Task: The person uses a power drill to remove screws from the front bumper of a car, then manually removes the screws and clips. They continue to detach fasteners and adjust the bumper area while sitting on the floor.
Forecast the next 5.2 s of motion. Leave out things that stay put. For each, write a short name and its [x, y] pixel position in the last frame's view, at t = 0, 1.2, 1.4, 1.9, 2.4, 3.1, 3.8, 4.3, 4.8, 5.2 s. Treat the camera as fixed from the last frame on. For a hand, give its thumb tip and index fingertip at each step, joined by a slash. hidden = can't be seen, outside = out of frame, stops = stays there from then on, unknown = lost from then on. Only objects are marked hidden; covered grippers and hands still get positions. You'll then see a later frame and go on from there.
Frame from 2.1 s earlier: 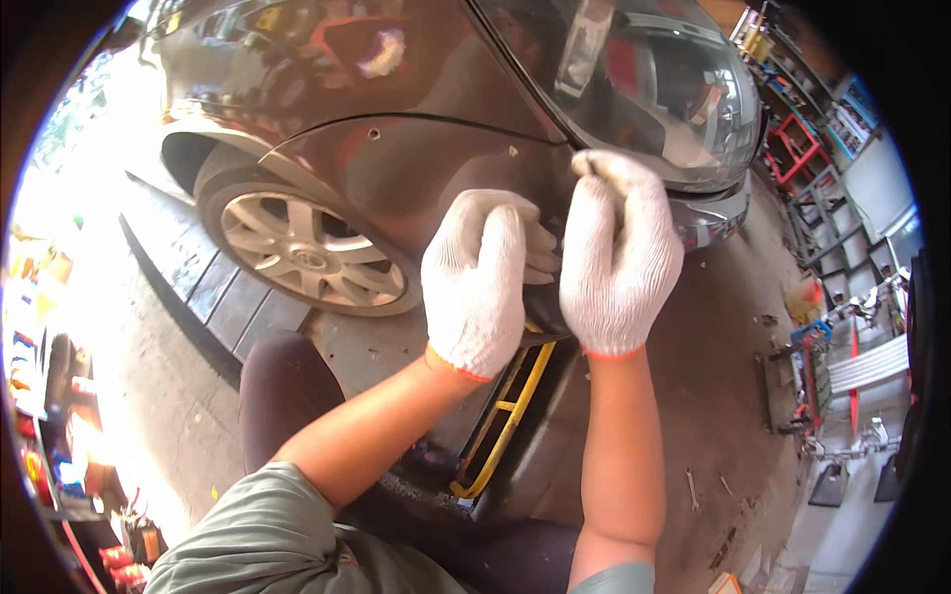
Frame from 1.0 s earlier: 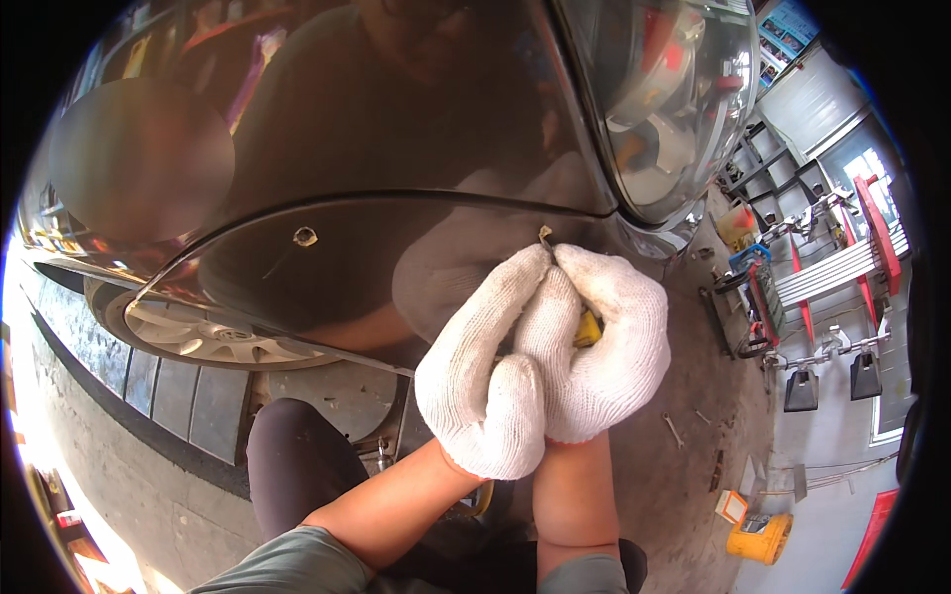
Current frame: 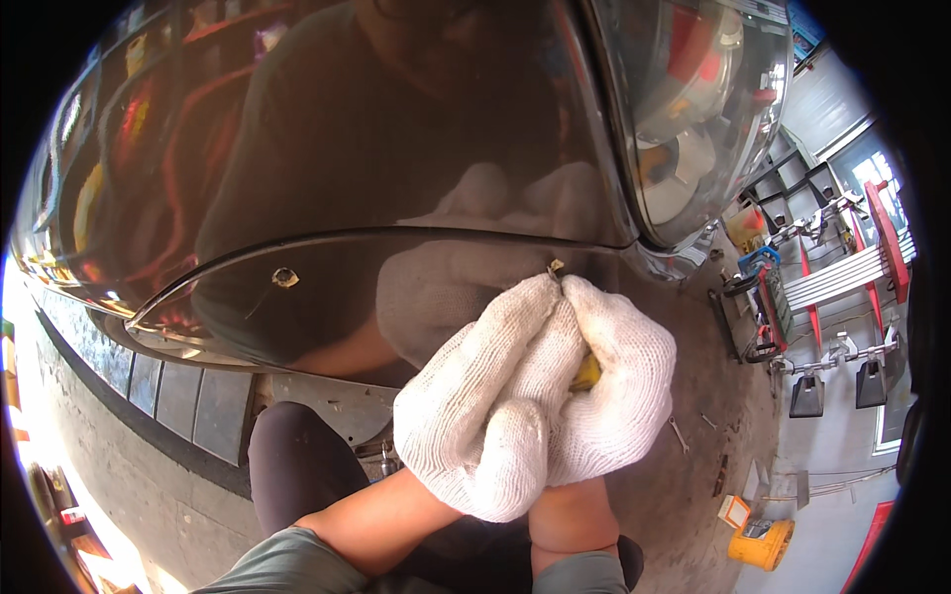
left hand: [533, 362]/[544, 314] [523, 391]/[525, 302] [522, 393]/[515, 288] [526, 388]/[528, 293] [521, 392]/[531, 302] [524, 402]/[521, 284] [511, 397]/[502, 295] [526, 408]/[520, 307] [519, 401]/[514, 301] [521, 393]/[514, 289]
right hand: [547, 316]/[589, 296] [507, 315]/[557, 285] [512, 318]/[558, 287] [519, 314]/[564, 286] [508, 325]/[564, 290] [509, 322]/[558, 286] [511, 317]/[557, 288] [535, 319]/[574, 297] [532, 319]/[571, 299] [522, 319]/[563, 291]

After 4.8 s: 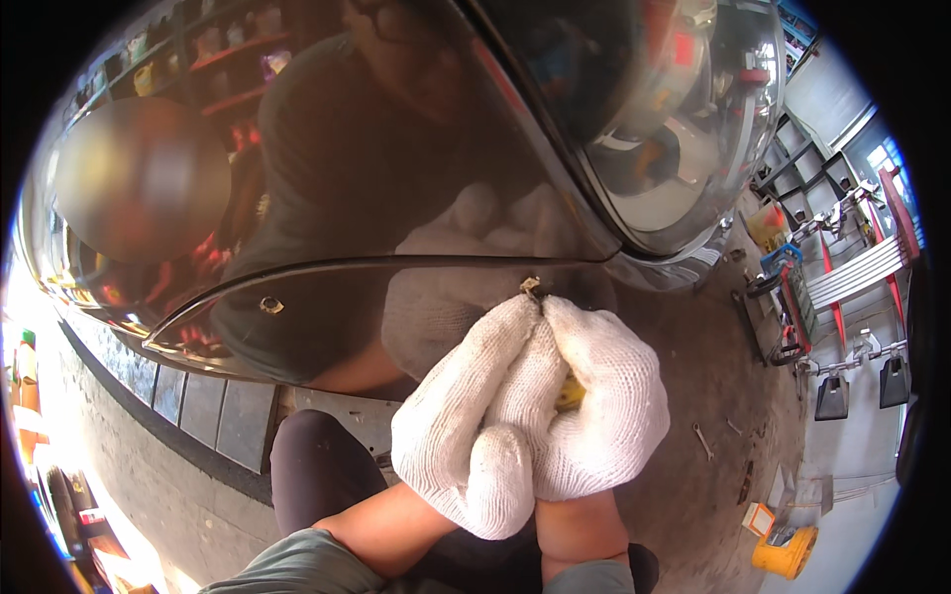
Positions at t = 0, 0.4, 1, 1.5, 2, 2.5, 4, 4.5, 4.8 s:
small yellow-handled screwdriver: [571, 389] [563, 379] [570, 383] [564, 377] [574, 382] [548, 406] [555, 406] [526, 414] [584, 393]
left hand: [509, 416]/[504, 314] [511, 407]/[503, 302] [515, 419]/[506, 311] [525, 417]/[501, 301] [526, 425]/[504, 304] [484, 432]/[479, 314] [393, 416]/[462, 319] [372, 388]/[463, 297] [472, 411]/[522, 313]
right hand: [523, 332]/[561, 310] [510, 333]/[549, 302] [524, 331]/[564, 308] [524, 323]/[553, 306] [536, 324]/[566, 305] [476, 393]/[530, 311] [479, 352]/[525, 321] [504, 321]/[515, 313] [565, 349]/[554, 340]

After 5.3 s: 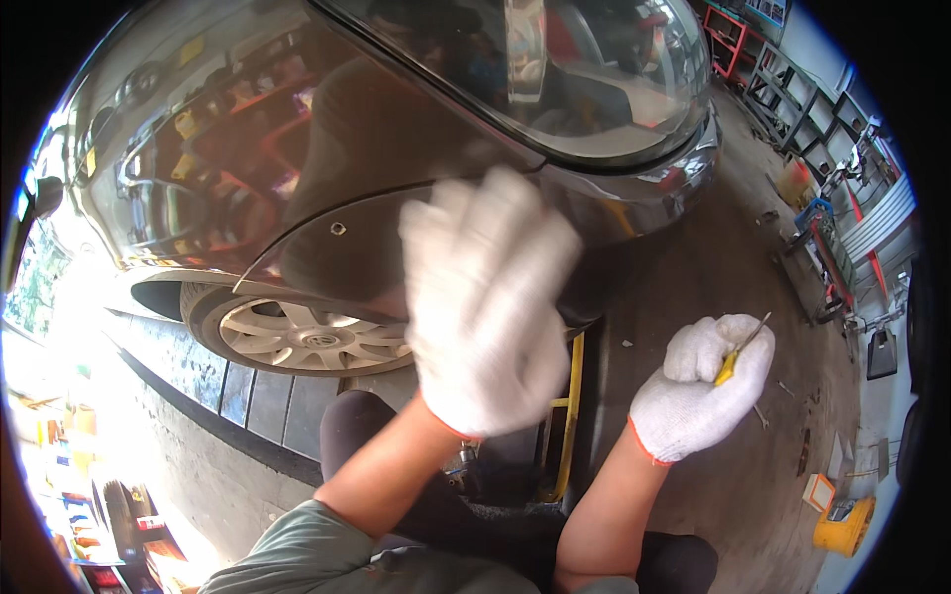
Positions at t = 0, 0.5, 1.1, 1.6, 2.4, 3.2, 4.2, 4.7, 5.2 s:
small yellow-handled screwdriver: [731, 361] [670, 316] [568, 255] [559, 268] [532, 270] [536, 279] [514, 275] [549, 266] [543, 270]
left hand: [561, 320]/[597, 267] [554, 371]/[584, 342] [520, 303]/[532, 247] [525, 324]/[532, 265] [514, 306]/[505, 244] [497, 304]/[502, 251] [488, 307]/[482, 254] [466, 313]/[495, 250] [466, 304]/[482, 240]
right hand: [764, 335]/[721, 338] [629, 282]/[606, 255] [517, 242]/[539, 209] [506, 257]/[531, 217] [497, 238]/[505, 214] [505, 236]/[511, 215] [503, 227]/[500, 215] [514, 223]/[515, 216] [514, 222]/[514, 219]

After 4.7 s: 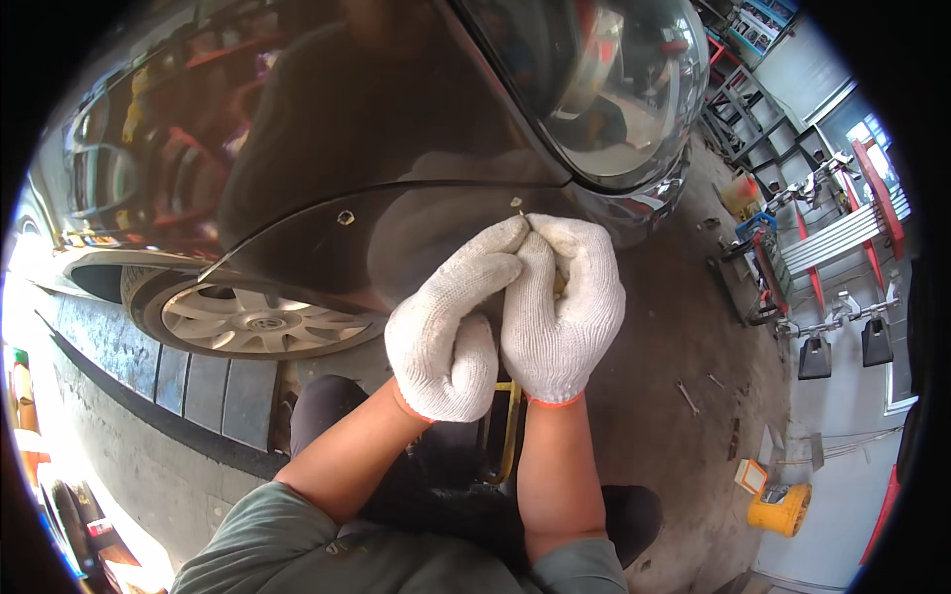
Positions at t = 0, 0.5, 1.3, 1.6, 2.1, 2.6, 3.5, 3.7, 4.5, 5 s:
small yellow-handled screwdriver: [557, 276] [554, 281] [553, 266] [585, 247] [676, 310] [640, 312] [586, 280] [635, 261] [562, 232] [551, 246]
left hand: [463, 314]/[506, 255] [464, 305]/[495, 244] [463, 316]/[485, 242] [481, 306]/[519, 241] [545, 354]/[577, 324] [519, 321]/[551, 283] [534, 308]/[532, 216] [531, 318]/[536, 216] [529, 321]/[533, 222] [507, 315]/[523, 230]
right hand: [527, 230]/[529, 223] [530, 231]/[530, 227] [528, 217]/[524, 219] [596, 261]/[583, 257] [700, 292]/[667, 282] [599, 277]/[605, 263] [557, 243]/[559, 216] [612, 263]/[622, 227] [565, 244]/[555, 224] [536, 290]/[540, 247]

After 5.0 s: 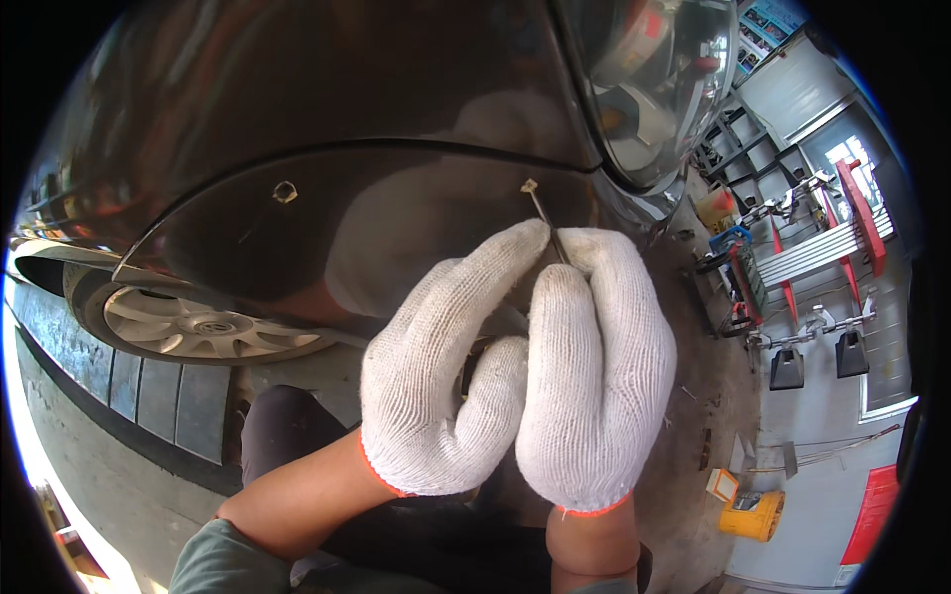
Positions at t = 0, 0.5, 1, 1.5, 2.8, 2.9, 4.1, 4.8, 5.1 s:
small yellow-handled screwdriver: [560, 249] [536, 253] [460, 244] [493, 197] [409, 124] [390, 130] hidden [379, 199] [497, 184]
left hand: [493, 337]/[525, 225] [466, 379]/[515, 265] [444, 259]/[488, 213] [456, 213]/[492, 171] [430, 192]/[421, 180] [424, 172]/[413, 161] [402, 262]/[460, 196] [449, 211]/[441, 203] [461, 202]/[445, 185]
right hand: [538, 307]/[544, 250] [511, 322]/[476, 300] [574, 274]/[527, 246] [623, 266]/[541, 238] [617, 268]/[544, 234] [618, 265]/[549, 234] [626, 288]/[538, 247] [617, 273]/[546, 232] [615, 267]/[548, 230]

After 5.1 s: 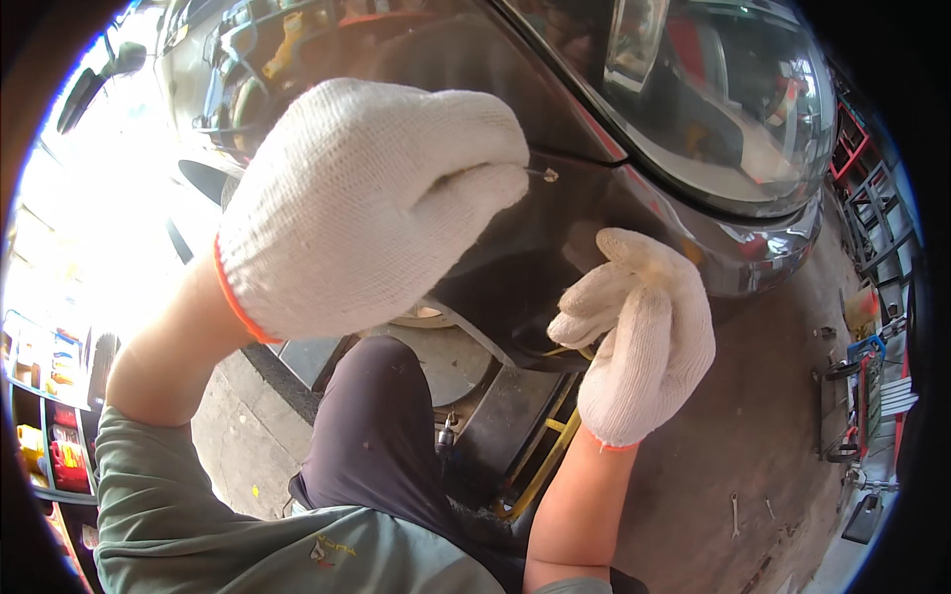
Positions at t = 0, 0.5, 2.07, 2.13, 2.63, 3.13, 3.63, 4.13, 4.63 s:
small yellow-handled screwdriver: [532, 172] hidden hidden hidden hidden [537, 184] [527, 295] [571, 290] [621, 284]
left hand: [492, 180]/[490, 169] [459, 236]/[500, 186] [486, 227]/[507, 193] [491, 225]/[507, 195] [514, 213]/[513, 197] [525, 208]/[518, 191] [541, 301]/[541, 246] [572, 364]/[562, 250] [548, 373]/[571, 310]
right hand: [658, 279]/[608, 235] [661, 274]/[610, 232] [651, 271]/[611, 229] [651, 270]/[612, 228] [650, 265]/[612, 226] [645, 266]/[610, 228] [577, 285]/[565, 256] [589, 289]/[570, 273] [594, 221]/[607, 209]

